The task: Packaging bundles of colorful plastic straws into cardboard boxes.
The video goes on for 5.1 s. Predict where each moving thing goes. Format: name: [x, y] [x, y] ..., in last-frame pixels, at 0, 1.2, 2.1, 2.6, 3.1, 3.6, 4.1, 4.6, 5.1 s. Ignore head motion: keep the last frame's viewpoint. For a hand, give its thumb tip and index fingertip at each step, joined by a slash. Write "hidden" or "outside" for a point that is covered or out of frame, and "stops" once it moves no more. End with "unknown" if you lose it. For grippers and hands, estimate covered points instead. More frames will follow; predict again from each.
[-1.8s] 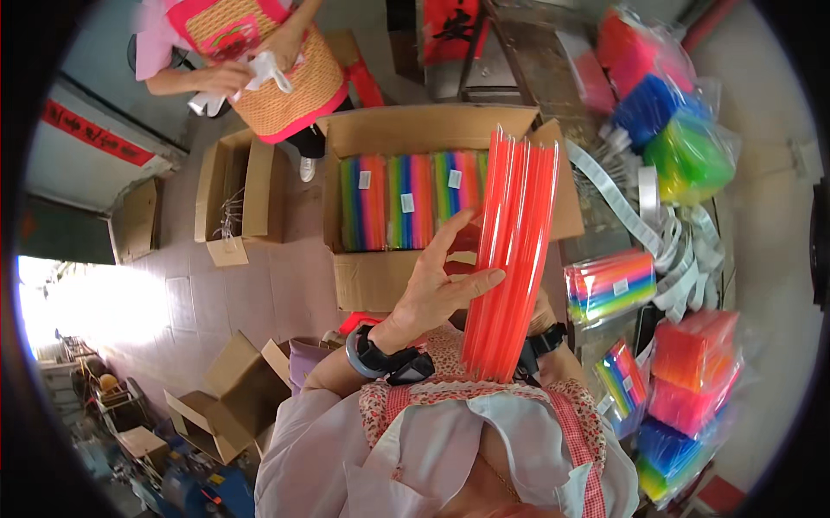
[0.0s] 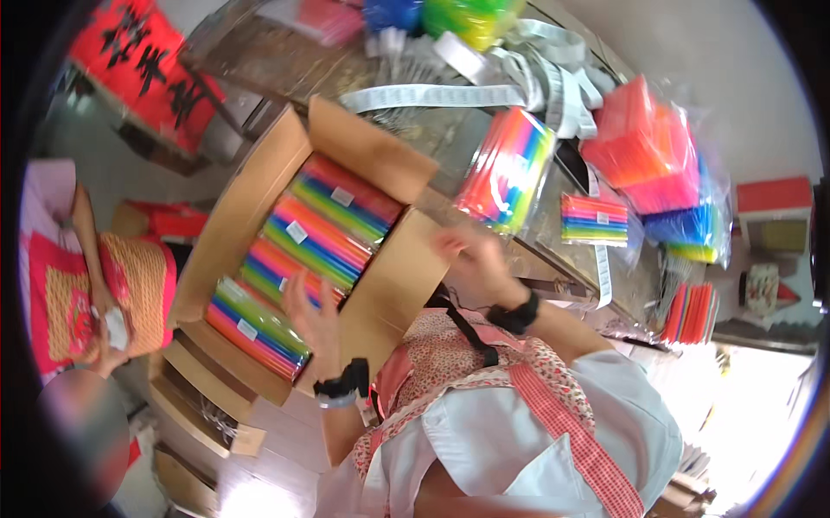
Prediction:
stack of rainbow straw packs: [504, 170] [563, 218] [592, 185] [575, 212] [601, 199] [359, 299] [279, 289] [276, 282] [276, 282]
left hand: [325, 283]/[303, 269] [560, 228]/[549, 193] [552, 211]/[543, 184] [541, 223]/[528, 186] [553, 247]/[540, 208] [336, 283]/[332, 270] [297, 327]/[268, 323] [293, 330]/[262, 323] [336, 276]/[314, 261]
right hand: [444, 249]/[441, 240] [539, 236]/[544, 208] [588, 231]/[578, 211] [581, 227]/[601, 197] [601, 264]/[610, 197] [394, 300]/[367, 262] [307, 290]/[307, 259] [299, 300]/[286, 265] [584, 235]/[592, 230]

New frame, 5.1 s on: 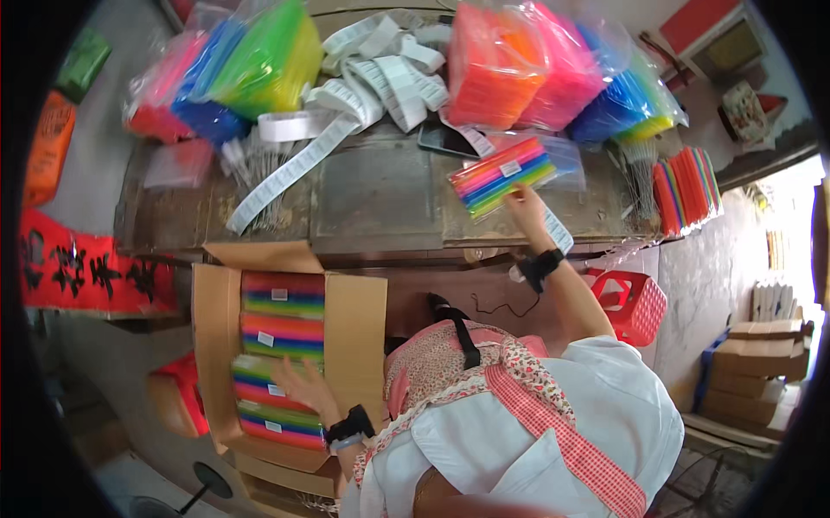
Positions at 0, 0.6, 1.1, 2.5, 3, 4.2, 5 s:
single rainbow straw pack: [503, 176] [502, 184] [408, 220] [407, 196] [412, 199] [412, 199] [415, 175]
white barcode label strip: [288, 172] [288, 172] [288, 172] [288, 172] [309, 187] [323, 137] [319, 111]
white barcode label strip: [551, 223] [551, 223] [551, 223] [551, 223] [525, 182] [503, 194] [537, 179]
left hand: [305, 360]/[284, 357] [479, 191]/[468, 181] [400, 245]/[398, 239] [410, 238]/[401, 234] [268, 240]/[262, 239] [337, 23]/[318, 25] [365, 322]/[351, 320]
right hand: [505, 195]/[513, 183] [525, 185]/[525, 187] [517, 244]/[516, 236] [575, 262]/[577, 255] [587, 262]/[583, 259] [601, 294]/[599, 290] [453, 232]/[446, 226]

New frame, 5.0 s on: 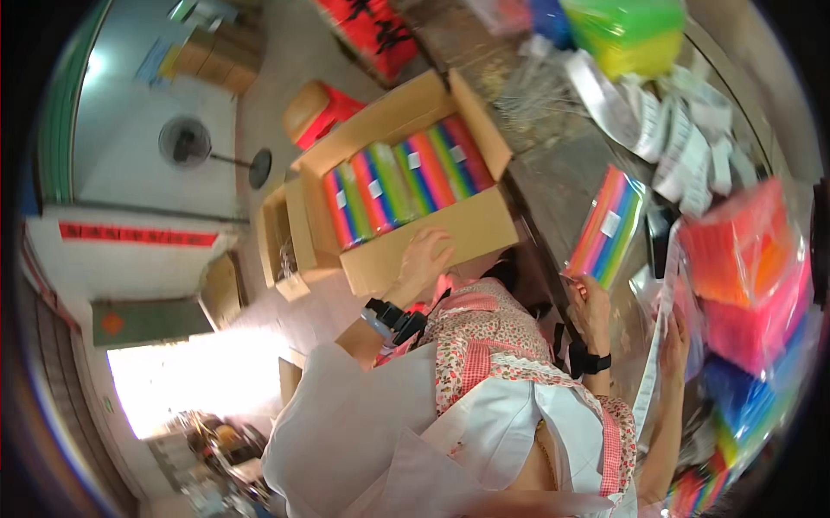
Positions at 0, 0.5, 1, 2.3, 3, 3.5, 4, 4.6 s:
single rainbow straw pack: [606, 227] [623, 231] stops
flat cardboard sheet: hidden hidden hidden hidden hidden hidden [233, 504] outside
left hand: [458, 254]/[454, 241] [399, 283]/[394, 271] [408, 393]/[410, 389] [317, 367]/[324, 366] [266, 388]/[270, 387] [243, 386]/[249, 387] [250, 440]/[256, 442] [245, 424]/[249, 421]
right hand: [575, 290]/[578, 281] [502, 279]/[499, 271] [412, 276]/[409, 271] [242, 323]/[246, 322] [185, 337]/[187, 338] [167, 401]/[166, 402] [227, 480]/[225, 485] [287, 509]/[288, 512]

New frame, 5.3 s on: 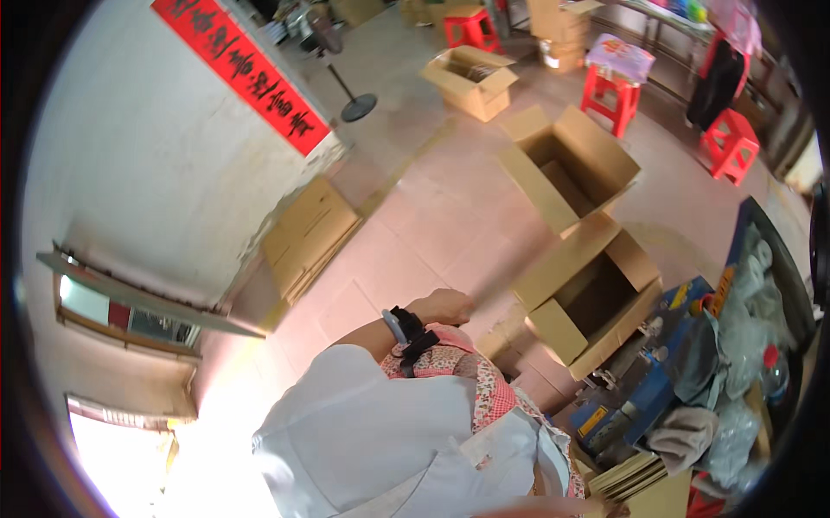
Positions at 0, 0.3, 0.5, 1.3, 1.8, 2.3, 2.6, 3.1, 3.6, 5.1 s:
flat cardboard sheet: [655, 500] [649, 484] [643, 469] [582, 353] [378, 133] [378, 49] [428, 5] outside outside outside
left hand: [464, 319]/[466, 309] [453, 329]/[455, 315] [439, 332]/[439, 319] [400, 287]/[410, 282] [379, 155]/[391, 158] [382, 87]/[386, 85] [420, 35]/[425, 38] [478, 4]/[484, 6] outside outside
right hand: [618, 501]/[621, 505] [643, 498]/[652, 501] [659, 485]/[669, 485] [538, 396]/[557, 392] [399, 175]/[398, 164] [440, 109]/[444, 103] [473, 81]/[480, 79] [539, 36]/[539, 43] [578, 4]/[578, 7] [646, 24]/[646, 28]

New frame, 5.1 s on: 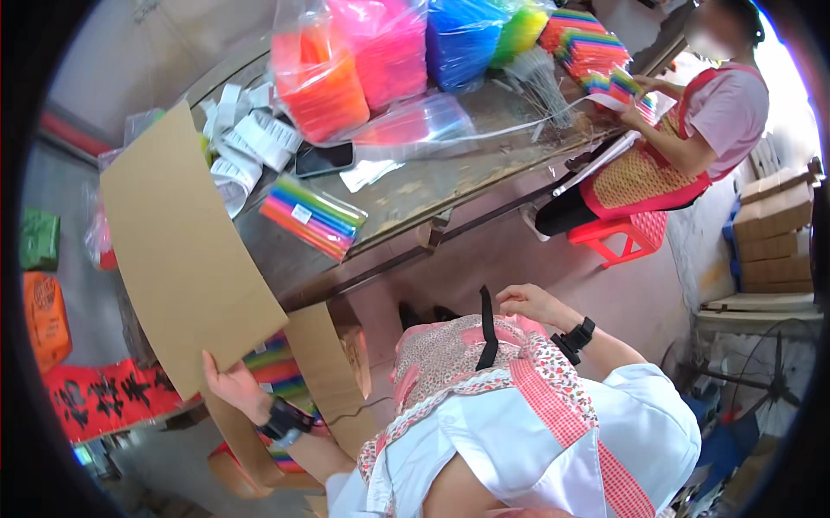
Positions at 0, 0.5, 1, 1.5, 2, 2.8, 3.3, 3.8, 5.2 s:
single rainbow straw pack: [313, 216] [313, 216] [308, 226] [303, 242] [324, 226] [304, 157] [215, 332] hidden hidden
flat cardboard sheet: [182, 246] [192, 152] [227, 136] stops
stack of rainbow straw packs: hidden hidden hidden outside outside outside [208, 261] [201, 403] [360, 200]
left hand: [202, 354]/[202, 338] [185, 218]/[191, 212] [289, 247]/[293, 249] [305, 257]/[306, 252] [329, 256]/[321, 247] [345, 194]/[336, 184] [258, 329]/[246, 315] [255, 391]/[233, 383] [379, 232]/[346, 207]
right hand: [502, 308]/[496, 302] [480, 277]/[477, 269] [360, 230]/[361, 219] [437, 139]/[439, 128] [517, 14]/[513, 26] [514, 52]/[476, 54] [335, 217]/[316, 237] [290, 329]/[283, 329] [392, 220]/[370, 186]

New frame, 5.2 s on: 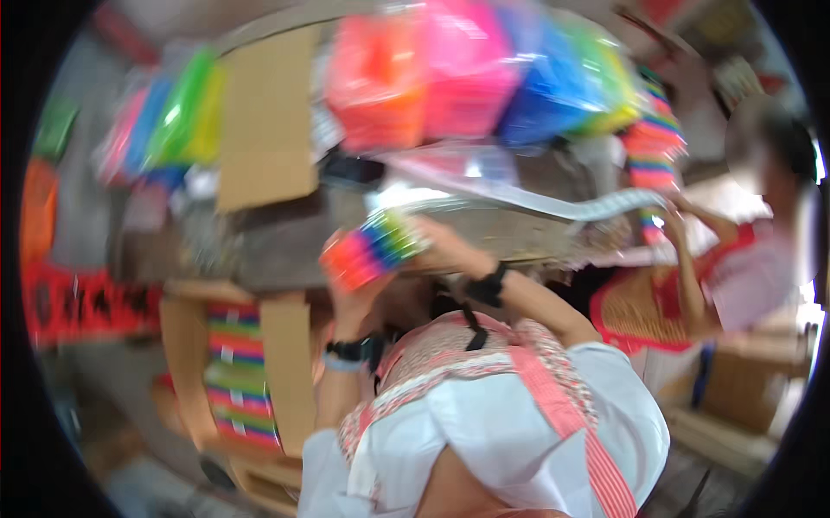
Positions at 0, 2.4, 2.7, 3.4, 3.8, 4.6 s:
stack of rainbow straw packs: [373, 249] [321, 258] [331, 256] [331, 321] [328, 402] [265, 412]
single rainbow straw pack: hidden [566, 348] [529, 430] [464, 408] hidden hidden
left hand: [381, 269]/[358, 240] [303, 279]/[299, 244] [299, 272]/[295, 237] [332, 280]/[337, 250] [310, 318]/[319, 287] [263, 406]/[265, 391]
right hand: [398, 270]/[388, 227] [575, 369]/[576, 366] [539, 431]/[534, 428] [553, 429]/[543, 409] [315, 340]/[291, 325] [281, 384]/[274, 358]

